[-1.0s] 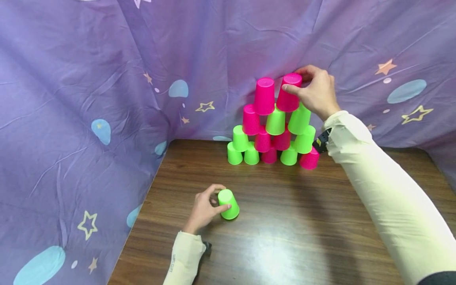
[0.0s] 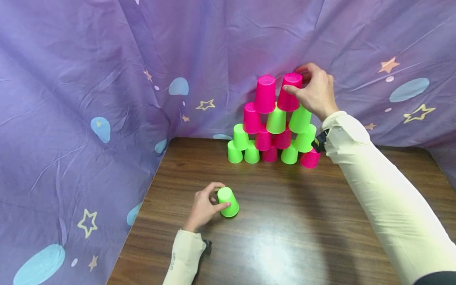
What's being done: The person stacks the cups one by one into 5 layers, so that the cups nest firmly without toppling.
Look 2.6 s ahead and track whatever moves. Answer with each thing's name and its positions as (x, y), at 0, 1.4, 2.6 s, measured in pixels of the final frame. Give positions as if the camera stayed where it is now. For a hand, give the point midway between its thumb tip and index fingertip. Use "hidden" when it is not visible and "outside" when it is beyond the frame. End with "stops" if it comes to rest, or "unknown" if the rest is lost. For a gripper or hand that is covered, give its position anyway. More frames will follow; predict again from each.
green plastic cup: (228, 202) (236, 156) (275, 69)
left hand: (234, 194) (242, 148) (283, 58)
right hand: (294, 80) (316, 138) (304, 188)

